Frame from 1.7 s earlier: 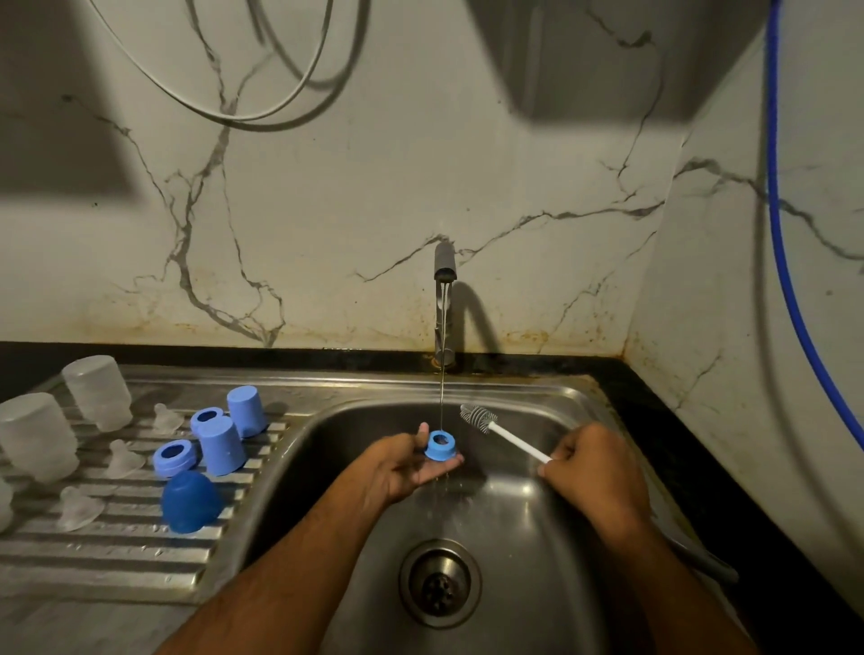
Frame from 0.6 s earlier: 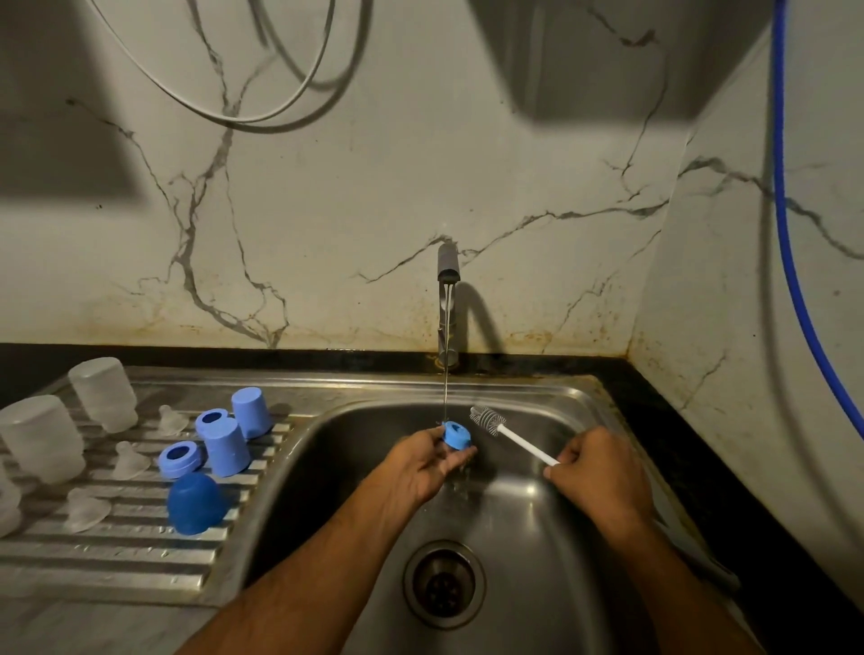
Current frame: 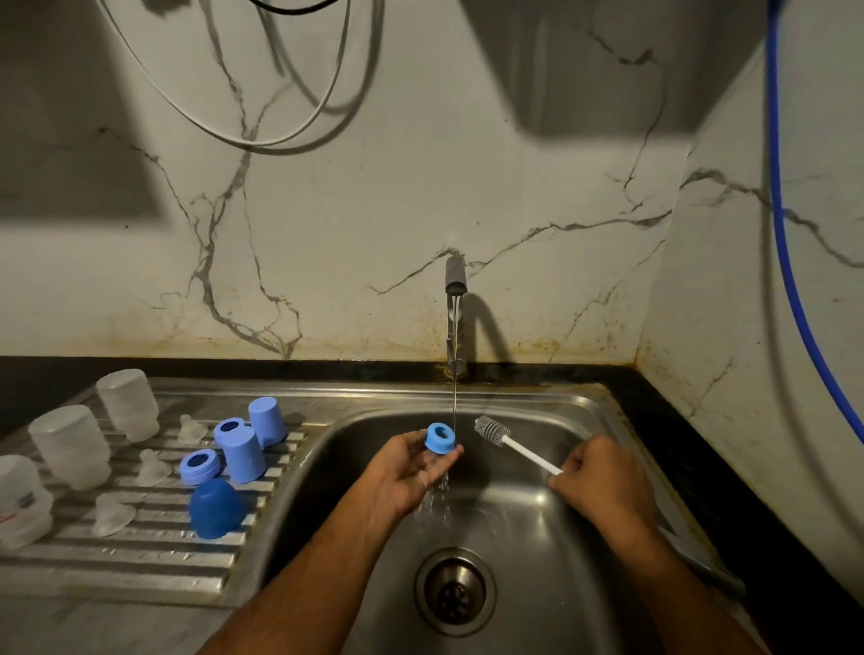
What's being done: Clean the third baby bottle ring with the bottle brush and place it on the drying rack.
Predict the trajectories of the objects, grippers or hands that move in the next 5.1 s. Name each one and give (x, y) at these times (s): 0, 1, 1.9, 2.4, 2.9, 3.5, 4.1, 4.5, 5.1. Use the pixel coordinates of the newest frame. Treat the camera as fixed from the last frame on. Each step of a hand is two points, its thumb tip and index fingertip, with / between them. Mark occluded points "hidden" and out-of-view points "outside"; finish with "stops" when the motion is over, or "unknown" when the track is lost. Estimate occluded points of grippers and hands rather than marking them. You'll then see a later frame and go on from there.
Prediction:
bright blue bottle ring: (440, 438) (448, 444) (444, 433) (466, 445) (432, 455) (392, 441) (194, 439) (162, 486) (182, 513)
white and grey bottle brush: (548, 465) (546, 467) (547, 468) (548, 467) (523, 482) (483, 490) (363, 484) (317, 490) (326, 498)
left hand: (430, 438)/(444, 441) (438, 435)/(450, 441) (432, 428)/(450, 433) (457, 439)/(473, 445) (443, 455)/(427, 452) (399, 448)/(385, 427) (206, 453)/(188, 426) (153, 499)/(144, 480) (178, 514)/(170, 491)
right hand: (553, 476)/(561, 477) (552, 479)/(561, 480) (553, 480)/(562, 482) (554, 479)/(562, 481) (526, 490)/(539, 502) (496, 499)/(507, 520) (375, 498)/(381, 526) (333, 504)/(335, 531) (340, 508)/(341, 530)

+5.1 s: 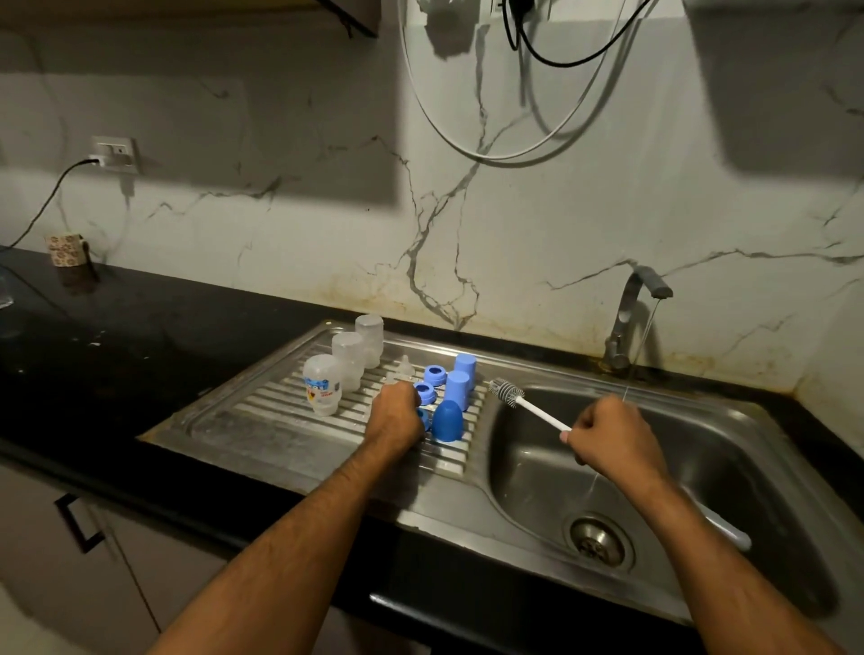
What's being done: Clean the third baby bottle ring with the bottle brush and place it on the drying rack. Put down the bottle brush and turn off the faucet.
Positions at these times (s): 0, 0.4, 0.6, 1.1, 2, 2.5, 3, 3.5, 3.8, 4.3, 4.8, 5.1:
white and grey bottle brush: (559, 425) (569, 418) (605, 412) (787, 425) outside outside outside outside outside outside outside outside
left hand: (427, 419)/(419, 403) (432, 378)/(425, 378) (471, 364)/(466, 367) (622, 368)/(612, 370) (720, 425)/(724, 432) (714, 426)/(708, 432) (707, 426)/(702, 429) (703, 427)/(699, 429) (703, 427)/(698, 430) (697, 424)/(692, 426) (651, 400)/(648, 407) (605, 392)/(606, 389)
right hand: (567, 436)/(573, 449) (575, 431)/(580, 443) (607, 426)/(611, 434) (800, 444)/(805, 443) outside (854, 492)/outside (861, 490)/outside (862, 490)/outside (858, 491)/outside (858, 487)/outside (780, 434)/(786, 429) (657, 412)/(662, 411)

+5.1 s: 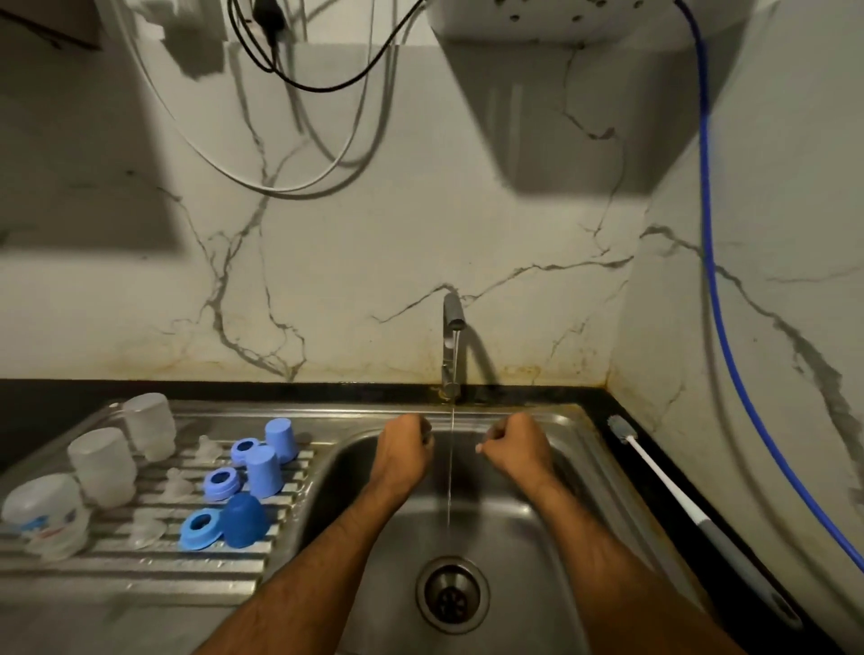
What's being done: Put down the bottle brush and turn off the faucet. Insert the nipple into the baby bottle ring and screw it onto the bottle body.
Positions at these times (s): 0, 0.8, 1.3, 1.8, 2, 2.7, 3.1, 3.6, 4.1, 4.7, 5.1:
clear silicone nipple: (208, 448) (208, 448) (208, 448) (208, 448) (208, 448) (208, 448) hidden hidden hidden (330, 391) (395, 482)
periwinkle bottle ring: (244, 450) (244, 450) (244, 450) (244, 450) (244, 450) (244, 450) (244, 450) (244, 450) (238, 436) (380, 382) (520, 524)
left hand: (430, 433)/(431, 430) (430, 411)/(434, 407) (436, 385)/(442, 366) (447, 386)/(451, 363) (442, 389)/(442, 371) (324, 416)/(326, 412) (211, 413)/(215, 399) (216, 425)/(214, 419) (211, 416)/(211, 412) (330, 382)/(325, 372) (401, 472)/(391, 458)
right hand: (479, 446)/(482, 445) (452, 431)/(448, 432) (453, 448)/(444, 447) (449, 448)/(443, 445) (448, 449)/(443, 446) (362, 449)/(364, 449) (251, 414)/(249, 399) (235, 445)/(230, 426) (231, 433)/(228, 422) (385, 398)/(367, 366) (522, 522)/(528, 508)

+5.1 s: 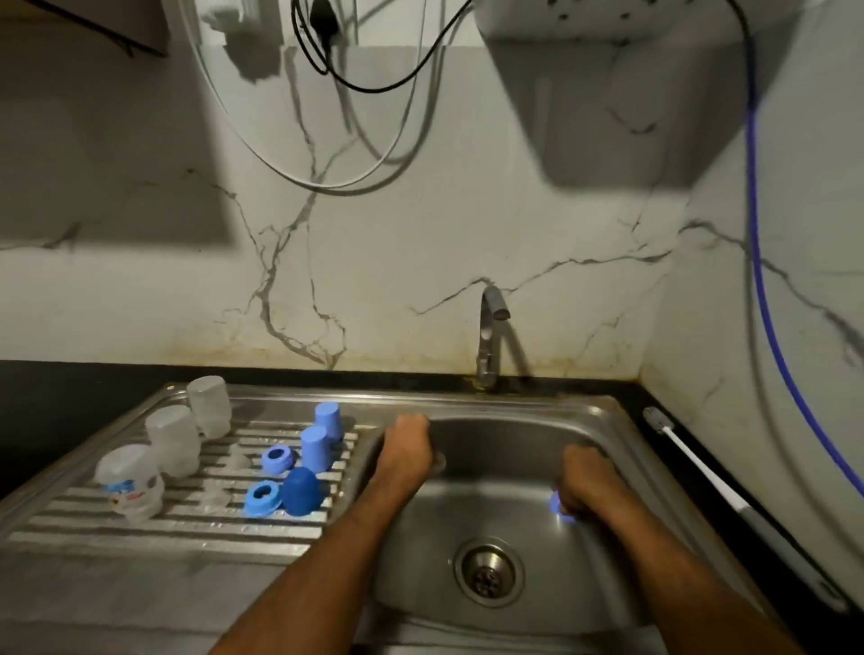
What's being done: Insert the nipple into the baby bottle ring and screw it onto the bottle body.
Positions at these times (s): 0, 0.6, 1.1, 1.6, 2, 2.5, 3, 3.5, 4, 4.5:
clear silicone nipple: (437, 462) (461, 439) (457, 432) (478, 429) (481, 433) (484, 437) (491, 427) (482, 434) (485, 429) (480, 439)
periwinkle bottle ring: (558, 505) (480, 419) (475, 430) (476, 428) (476, 433) (481, 439) (474, 428) (474, 438) (474, 432) (469, 443)
left hand: (444, 452)/(435, 439) (462, 441)/(450, 430) (463, 436)/(457, 415) (470, 429)/(467, 417) (475, 430)/(470, 422) (474, 436)/(477, 422) (478, 444)/(469, 421) (471, 429)/(472, 433) (469, 441)/(477, 435) (469, 428)/(471, 434)
right hand: (561, 503)/(565, 490) (480, 432)/(487, 406) (473, 441)/(483, 410) (470, 445)/(479, 414) (479, 437)/(481, 419) (492, 424)/(489, 424) (476, 427)/(483, 414) (480, 435)/(481, 423) (484, 427)/(486, 415) (476, 443)/(475, 425)

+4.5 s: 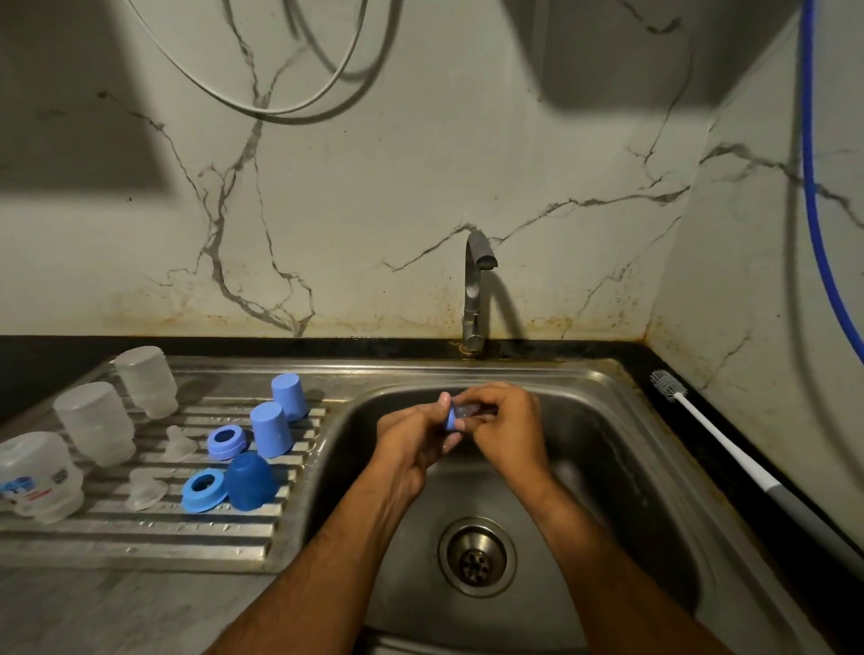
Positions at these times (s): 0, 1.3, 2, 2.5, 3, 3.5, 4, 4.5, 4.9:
clear silicone nipple: (464, 413) (464, 417) (472, 412) (470, 414) (471, 419) (341, 350) (209, 344) (215, 355) (231, 339)
periwinkle bottle ring: (452, 417) (455, 418) (462, 413) (455, 413) (455, 419) (320, 356) (190, 351) (197, 365) (210, 345)
small clear baby bottle body: (147, 381) (147, 381) (147, 381) (147, 381) (147, 381) (147, 381) (147, 381) (145, 395) (161, 354)
left hand: (450, 401)/(454, 408) (455, 401)/(458, 411) (460, 405)/(465, 412) (451, 396)/(457, 415) (440, 398)/(447, 421) (301, 336)/(292, 340) (154, 342)/(126, 322) (174, 371)/(152, 346) (177, 341)/(160, 312)
right hand: (459, 419)/(457, 397) (461, 413)/(461, 402) (465, 412)/(465, 402) (459, 414)/(461, 400) (451, 431)/(456, 400) (320, 365)/(325, 352) (191, 357)/(201, 341) (197, 364)/(203, 347) (211, 351)/(220, 336)

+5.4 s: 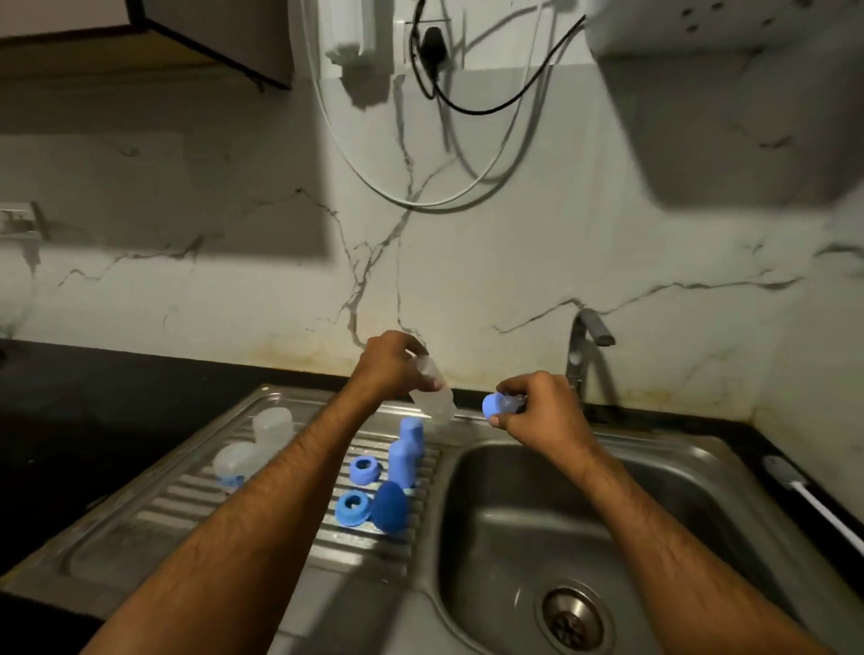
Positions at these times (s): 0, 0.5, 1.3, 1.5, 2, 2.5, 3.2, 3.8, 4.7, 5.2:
clear silicone nipple: (512, 402) (685, 444) (630, 439) (595, 442) (569, 442) (568, 438) (570, 438) (565, 437) (566, 431) (554, 426)
periwinkle bottle ring: (493, 405) (659, 445) (611, 449) (579, 454) (556, 458) (555, 465) (558, 447) (555, 451) (562, 450) (547, 443)
small clear baby bottle body: (431, 390) (530, 497) (553, 486) (552, 488) (548, 485) (548, 485) (549, 484) (548, 485) (560, 484) (541, 474)
left hand: (441, 386)/(423, 356) (548, 472)/(517, 466) (573, 523)/(558, 478) (571, 526)/(556, 477) (567, 515)/(556, 466) (568, 511)/(549, 462) (569, 510)/(551, 461) (568, 511)/(553, 462) (588, 508)/(569, 461) (562, 498)/(544, 449)
right hand: (490, 417)/(498, 390) (654, 465)/(663, 432) (615, 469)/(605, 428) (587, 465)/(574, 429) (556, 462)/(549, 435) (530, 448)/(573, 447) (531, 452)/(566, 447) (540, 455)/(562, 445) (558, 455)/(546, 432) (537, 455)/(538, 422)

